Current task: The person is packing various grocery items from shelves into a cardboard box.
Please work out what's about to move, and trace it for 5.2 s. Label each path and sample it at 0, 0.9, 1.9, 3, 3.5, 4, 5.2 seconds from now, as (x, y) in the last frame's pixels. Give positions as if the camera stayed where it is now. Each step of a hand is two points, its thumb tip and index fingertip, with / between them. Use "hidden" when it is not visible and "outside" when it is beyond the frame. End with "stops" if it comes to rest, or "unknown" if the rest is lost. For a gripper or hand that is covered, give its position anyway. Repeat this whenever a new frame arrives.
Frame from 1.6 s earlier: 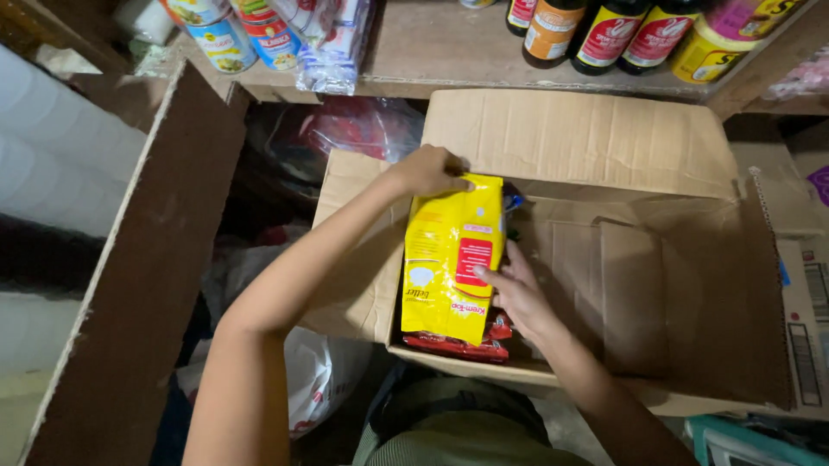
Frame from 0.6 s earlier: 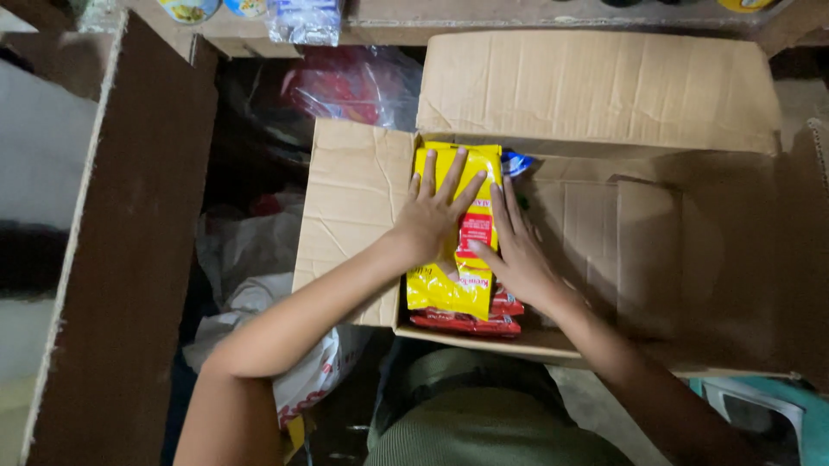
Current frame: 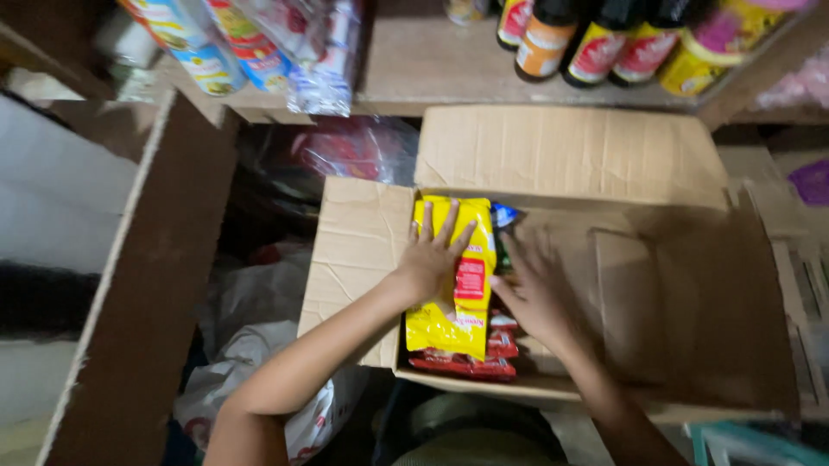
bunch of red coffee and creamer pouches: hidden outside outside (572, 347) (584, 295) (567, 299) (556, 297)
left hand: (445, 319)/(470, 219) (485, 102)/(483, 61) outside (546, 292)/(591, 292) (503, 306)/(520, 241) (547, 326)/(537, 291) (542, 332)/(530, 279)
right hand: (490, 283)/(504, 234) (512, 275)/(517, 254) (523, 268)/(524, 261) (594, 314)/(574, 294) (617, 303)/(600, 282) (608, 311)/(588, 294) (580, 312)/(577, 300)

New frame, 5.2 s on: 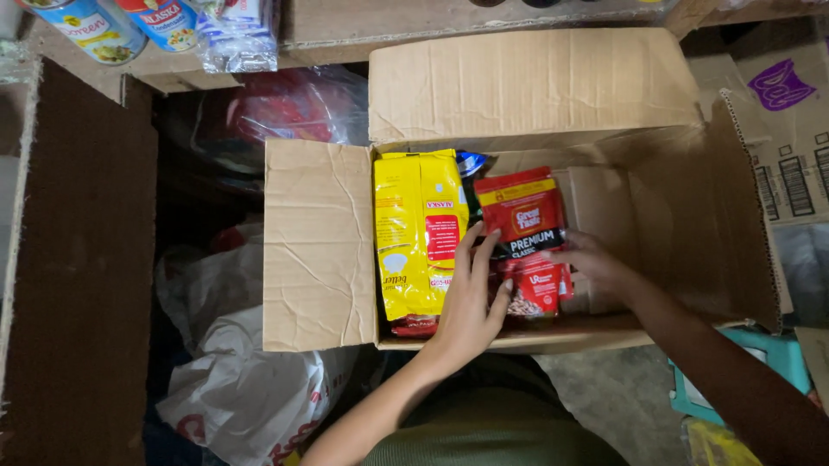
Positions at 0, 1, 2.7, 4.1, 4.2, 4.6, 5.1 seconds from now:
bunch of red coffee and creamer pouches: (522, 242) (530, 263) (518, 277) stops
clear Ajinomoto seasoning bag: hidden hidden outside (519, 259) (517, 258) (523, 261) (524, 183)
left hand: (508, 282)/(493, 229) (504, 283)/(492, 236) outside (520, 213)/(521, 198) (520, 220)/(517, 205) (523, 219)/(519, 206) (494, 182)/(493, 167)
right hand: (546, 254)/(542, 242) (556, 257)/(550, 236) (689, 199)/(705, 188) (525, 271)/(520, 256) (522, 274)/(516, 261) (537, 270)/(534, 249) (559, 181)/(546, 170)

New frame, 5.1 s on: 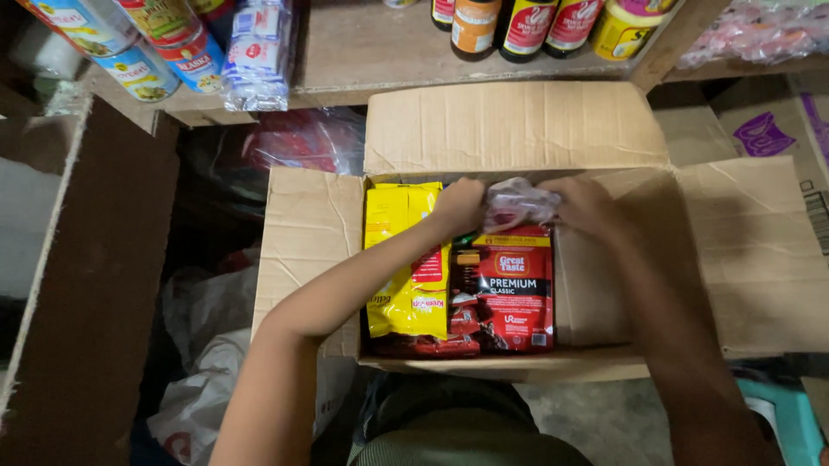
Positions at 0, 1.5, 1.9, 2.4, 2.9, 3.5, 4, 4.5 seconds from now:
white and red sachet pack: (258, 49) (248, 23) (260, 37) (414, 192) (516, 262) (493, 268) (467, 308) (467, 308)
left hand: (490, 204)/(489, 191) (290, 82)/(229, 42) (272, 64)/(249, 61) (385, 218)/(411, 201) (519, 355)/(510, 297) (531, 376)/(521, 325) (458, 270)/(459, 232) (284, 79)/(221, 49)
right hand: (551, 202)/(539, 193) (514, 245)/(506, 231) (516, 246)/(507, 232) (529, 232)/(507, 219) (537, 251)/(542, 214) (504, 264)/(503, 229) (517, 248)/(525, 213) (450, 265)/(447, 256)

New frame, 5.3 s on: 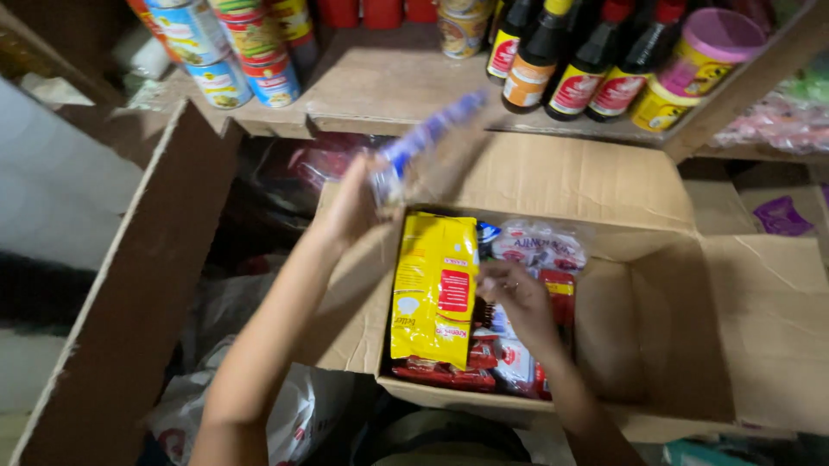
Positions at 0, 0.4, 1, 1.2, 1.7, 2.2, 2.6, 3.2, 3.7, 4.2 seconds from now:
white and red sachet pack: (513, 347) (513, 347) (513, 347) (513, 347) (536, 308) (526, 313) (512, 298) stops
blue and white sachet pack: (425, 140) (548, 284) (567, 325) (563, 326) (588, 311) (569, 330) (559, 330) (552, 348) (550, 347) (549, 336)
left hand: (375, 159)/(402, 164) (526, 362)/(527, 286) (533, 390)/(534, 340) (526, 387)/(516, 351) (522, 383)/(530, 348) (524, 385)/(537, 350) (528, 396)/(553, 358) (551, 373)/(556, 320) (539, 387)/(547, 326) (539, 386)/(548, 325)
right hand: (489, 284)/(484, 269) (570, 275)/(558, 261) (568, 310)/(562, 291) (572, 307)/(564, 299) (605, 297)/(594, 296) (578, 315)/(573, 312) (553, 325)/(568, 291) (556, 341)/(563, 311) (563, 330)/(571, 319) (595, 308)/(596, 299)

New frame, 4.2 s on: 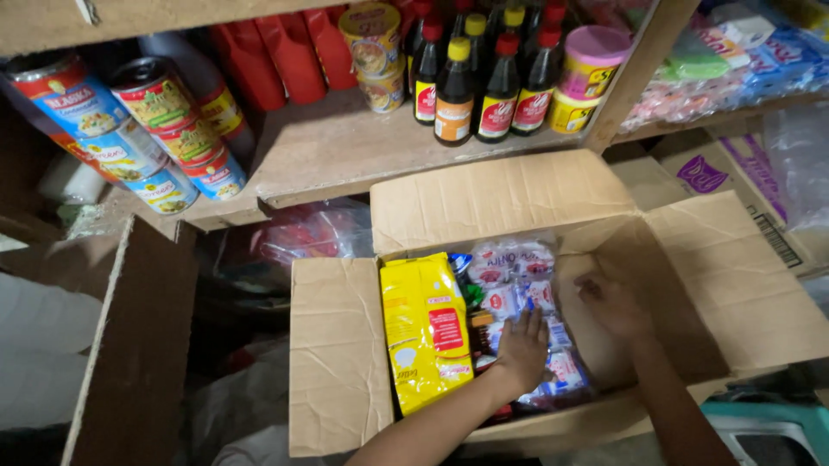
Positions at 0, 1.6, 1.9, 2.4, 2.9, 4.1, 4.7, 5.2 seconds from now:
red-capped soy sauce bottle: (536, 88) (635, 83) (657, 224) (595, 234) (584, 230) (578, 234) stops
red-capped soy sauce bottle: (499, 96) (499, 96) (499, 96) (499, 96) (499, 96) (509, 83) (517, 91) (637, 167)
left hand: (554, 379)/(544, 319) (555, 319)/(545, 297) (554, 318)/(545, 290) (556, 317)/(544, 279) (556, 316)/(544, 278) (558, 316)/(544, 269) stops
right hand: (580, 290)/(578, 282) (679, 60)/(691, 35) (659, 196)/(653, 172) (599, 223)/(593, 208) (587, 221)/(590, 204) (524, 49)/(540, 11) (524, 68)/(546, 39) (661, 122)/(666, 95)

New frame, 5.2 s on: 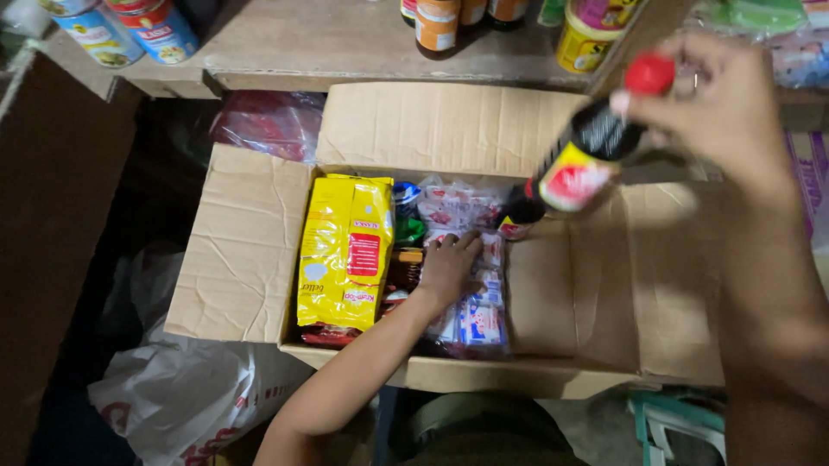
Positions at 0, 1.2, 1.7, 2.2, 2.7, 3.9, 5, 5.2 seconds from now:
red-capped soy sauce bottle: (593, 149) (570, 216) stops
yellow-capped bottle with orange label: (437, 26) (437, 26) (437, 26) outside (466, 22) (568, 253) (571, 262) (571, 262)
right hand: (623, 96)/(643, 61) (582, 208)/(609, 169) (507, 57)/(524, 55) outside outside (579, 249)/(592, 232) outside outside

